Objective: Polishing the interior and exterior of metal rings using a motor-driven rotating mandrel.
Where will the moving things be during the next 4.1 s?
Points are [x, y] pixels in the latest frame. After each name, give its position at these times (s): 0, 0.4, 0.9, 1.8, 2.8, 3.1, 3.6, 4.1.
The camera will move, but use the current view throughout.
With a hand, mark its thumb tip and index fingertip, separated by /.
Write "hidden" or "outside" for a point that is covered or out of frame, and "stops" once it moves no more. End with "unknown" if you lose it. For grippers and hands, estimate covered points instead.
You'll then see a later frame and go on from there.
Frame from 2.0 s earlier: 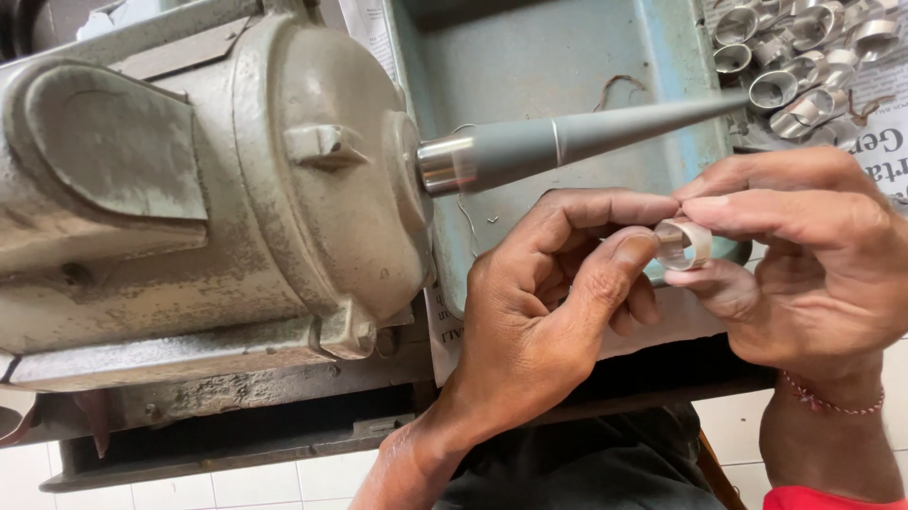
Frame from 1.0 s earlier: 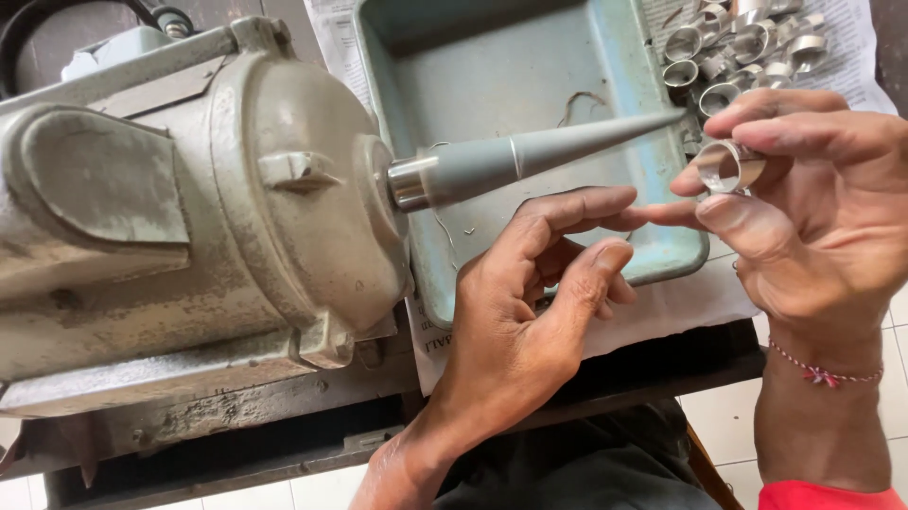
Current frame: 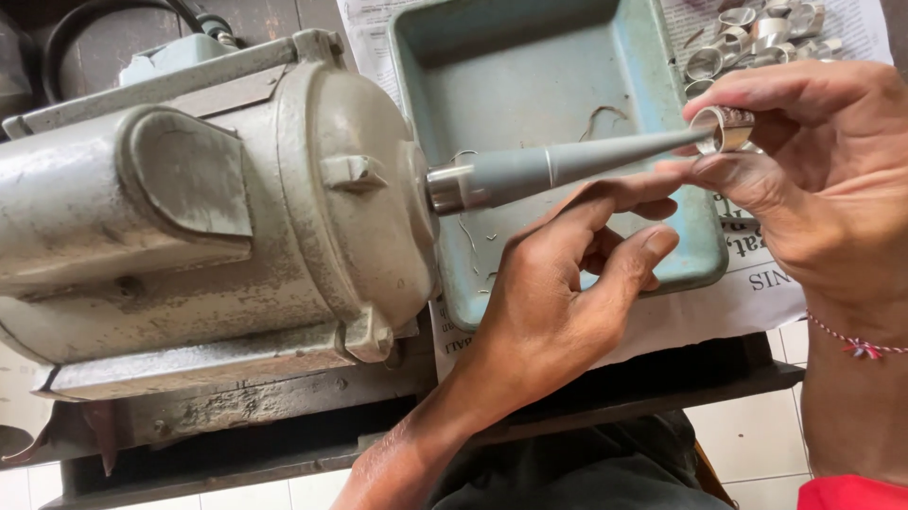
wide silver metal ring: [722, 129] [703, 140] [703, 146] [683, 143] [672, 141] stops
left hand: [663, 235]/[692, 177] [657, 228]/[674, 171] [657, 231]/[672, 168] [647, 235]/[664, 174] [610, 236]/[640, 158] [614, 238]/[640, 167] [618, 235]/[640, 167] [620, 233]/[639, 174]
right hand: [689, 157]/[709, 103] [675, 173]/[716, 110] [670, 174]/[703, 117] [652, 162]/[690, 114] [634, 154]/[687, 107] [638, 165]/[685, 110] [643, 164]/[682, 118] [647, 169]/[681, 111]

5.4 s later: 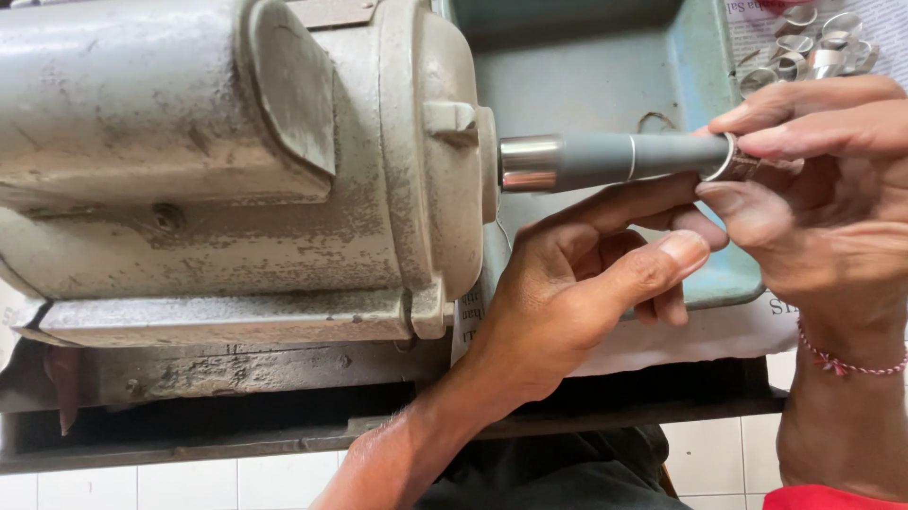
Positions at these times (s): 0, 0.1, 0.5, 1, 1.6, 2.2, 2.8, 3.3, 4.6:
left hand: [694, 245]/[718, 178] [695, 245]/[724, 185] [692, 243]/[719, 185] [674, 246]/[714, 186] [682, 242]/[713, 205] [692, 243]/[715, 188] [691, 241]/[711, 182] [688, 243]/[703, 181] [692, 239]/[715, 187]
right hand: [699, 181]/[770, 148] [700, 182]/[770, 150] [716, 177]/[769, 141] [716, 176]/[778, 141] [713, 182]/[774, 136] [708, 179]/[768, 135] [708, 176]/[736, 130] [705, 169]/[733, 127] [708, 156]/[725, 124]

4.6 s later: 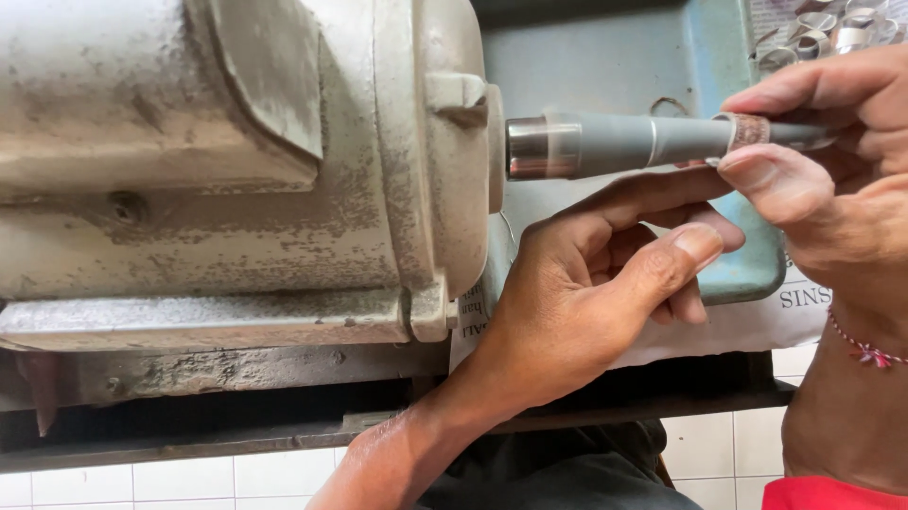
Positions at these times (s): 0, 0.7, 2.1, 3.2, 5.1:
left hand: [721, 232]/[742, 175] [719, 239]/[743, 187] [709, 238]/[733, 186] [711, 235]/[736, 185] [742, 276]/[774, 204]
right hand: [730, 141]/[747, 107] [736, 130]/[734, 114] [732, 156]/[772, 105] [720, 153]/[789, 118] unknown

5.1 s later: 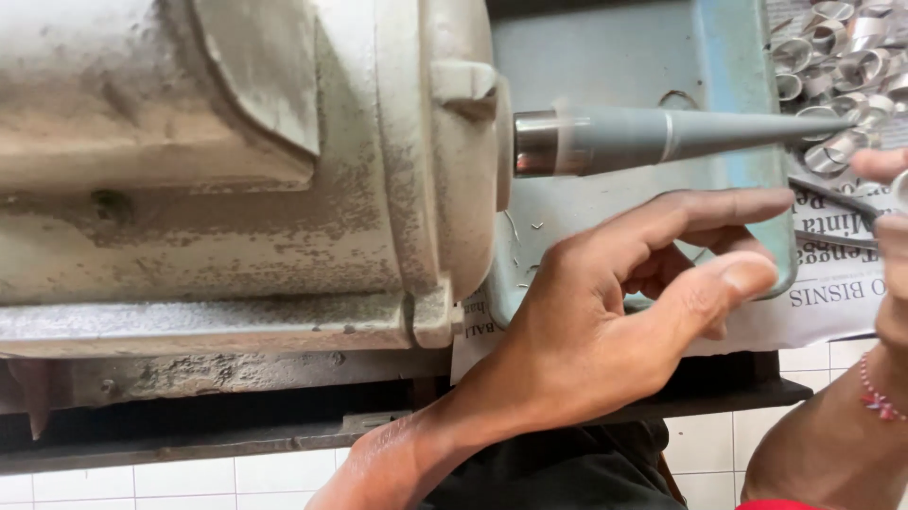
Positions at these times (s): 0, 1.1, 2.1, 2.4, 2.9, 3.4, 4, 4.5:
wide silver metal ring: hidden [740, 265] [763, 245] [757, 237] [761, 226] [755, 224] [766, 235] [754, 240]
left hand: [756, 273]/[787, 197] [766, 296]/[763, 214] [749, 260]/[786, 216] [745, 259]/[784, 215] [754, 258]/[786, 210] [757, 256]/[772, 184] [749, 266]/[801, 185] [724, 251]/[781, 186]

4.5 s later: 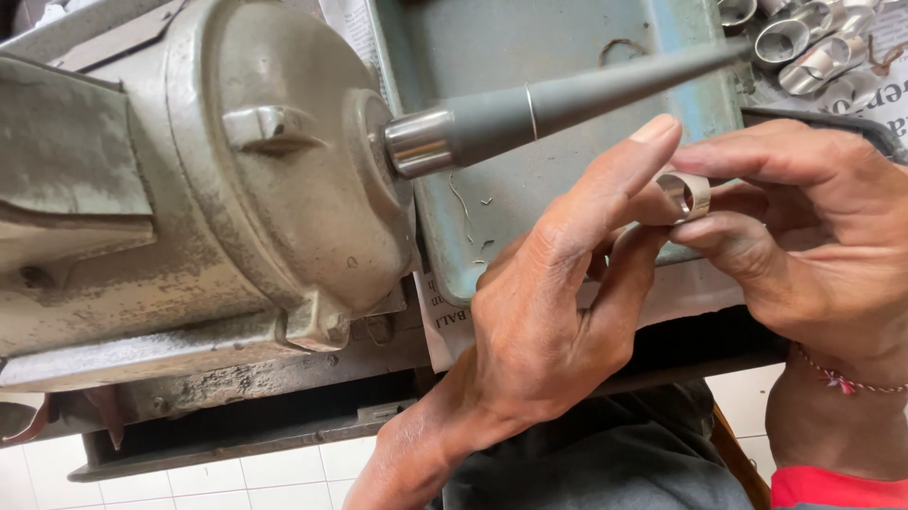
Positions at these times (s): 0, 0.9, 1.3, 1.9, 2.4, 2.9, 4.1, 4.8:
wide silver metal ring: [682, 197] [766, 116] [767, 112] [768, 82] [745, 66] [660, 87] [612, 100] [614, 99]
left hand: [647, 215]/[648, 148] [682, 252]/[676, 200] [630, 251]/[643, 279] [743, 284]/[654, 285] [704, 234]/[651, 253] [662, 217]/[600, 248] [653, 217]/[602, 233] [651, 219]/[604, 228]
right hand: [691, 230]/[696, 159] [766, 149]/[814, 83] [755, 138]/[807, 78] [753, 128]/[802, 49] [720, 110]/[783, 27] [633, 112]/[670, 44] [598, 134]/[619, 52] [602, 140]/[616, 49]

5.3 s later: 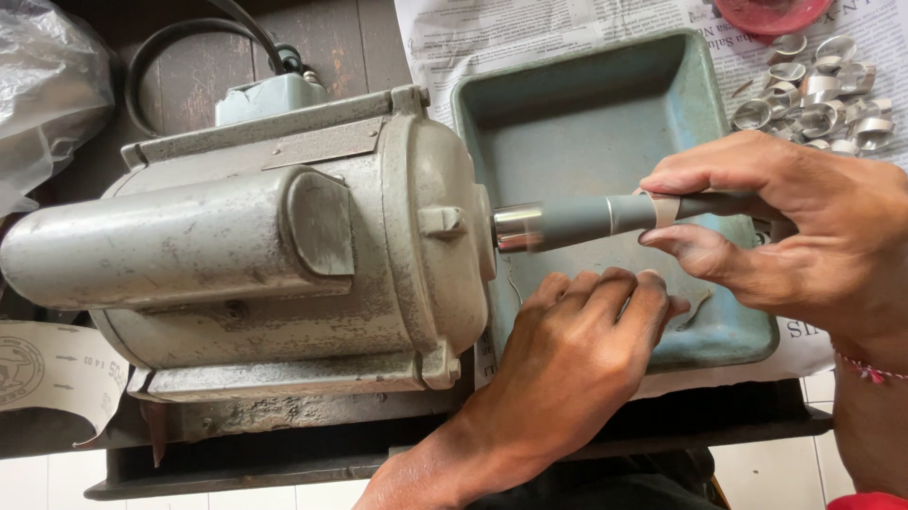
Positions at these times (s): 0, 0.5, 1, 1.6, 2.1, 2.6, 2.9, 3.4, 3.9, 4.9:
wide silver metal ring: [663, 210] [663, 208] [662, 207] [667, 207] [674, 209] [673, 214] [667, 215] [671, 207] [671, 202] [740, 321]
left hand: [685, 302]/[645, 304] [684, 302]/[644, 302] [683, 301]/[642, 307] [683, 300]/[638, 314] [683, 301]/[640, 311] [682, 300]/[641, 304] [683, 302]/[638, 310] [682, 303]/[640, 301] [679, 303]/[639, 316] [724, 351]/[736, 290]
right hand: [646, 240]/[661, 178] [648, 240]/[660, 180] [648, 235]/[657, 181] [651, 235]/[661, 183] [654, 237]/[671, 179] [656, 243]/[690, 199] [650, 235]/[676, 194] [656, 224]/[670, 174] [665, 215]/[657, 180] [796, 335]/[775, 293]

